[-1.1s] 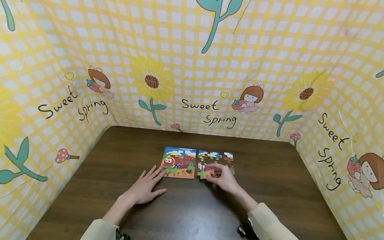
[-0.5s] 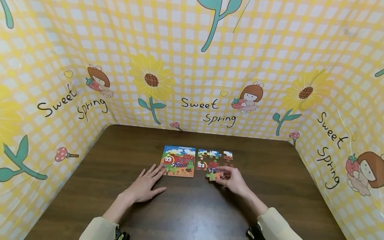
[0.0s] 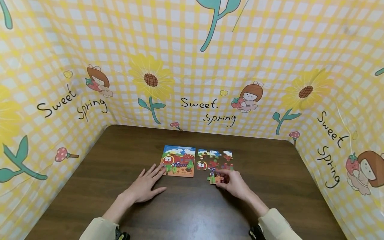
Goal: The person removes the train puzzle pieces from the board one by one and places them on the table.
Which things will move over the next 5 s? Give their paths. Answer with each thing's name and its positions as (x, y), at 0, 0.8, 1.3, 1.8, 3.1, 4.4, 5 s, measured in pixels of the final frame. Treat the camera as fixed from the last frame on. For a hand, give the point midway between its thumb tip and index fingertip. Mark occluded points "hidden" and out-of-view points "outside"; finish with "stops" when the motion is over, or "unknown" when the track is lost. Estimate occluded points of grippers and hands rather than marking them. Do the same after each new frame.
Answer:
left hand: (162, 176) (162, 176) (160, 174) (155, 166) stops
right hand: (209, 176) (208, 176) (205, 165) (191, 160) (163, 165) (161, 174) (162, 174)

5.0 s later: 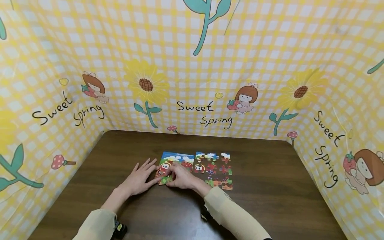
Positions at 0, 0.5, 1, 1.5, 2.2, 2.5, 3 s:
green cactus puzzle corner piece: (165, 179) (165, 179) (165, 179) (171, 176) (197, 178) (202, 182) (200, 182)
right hand: (160, 178) (160, 177) (158, 176) (167, 172) (192, 176) (196, 179) (194, 181)

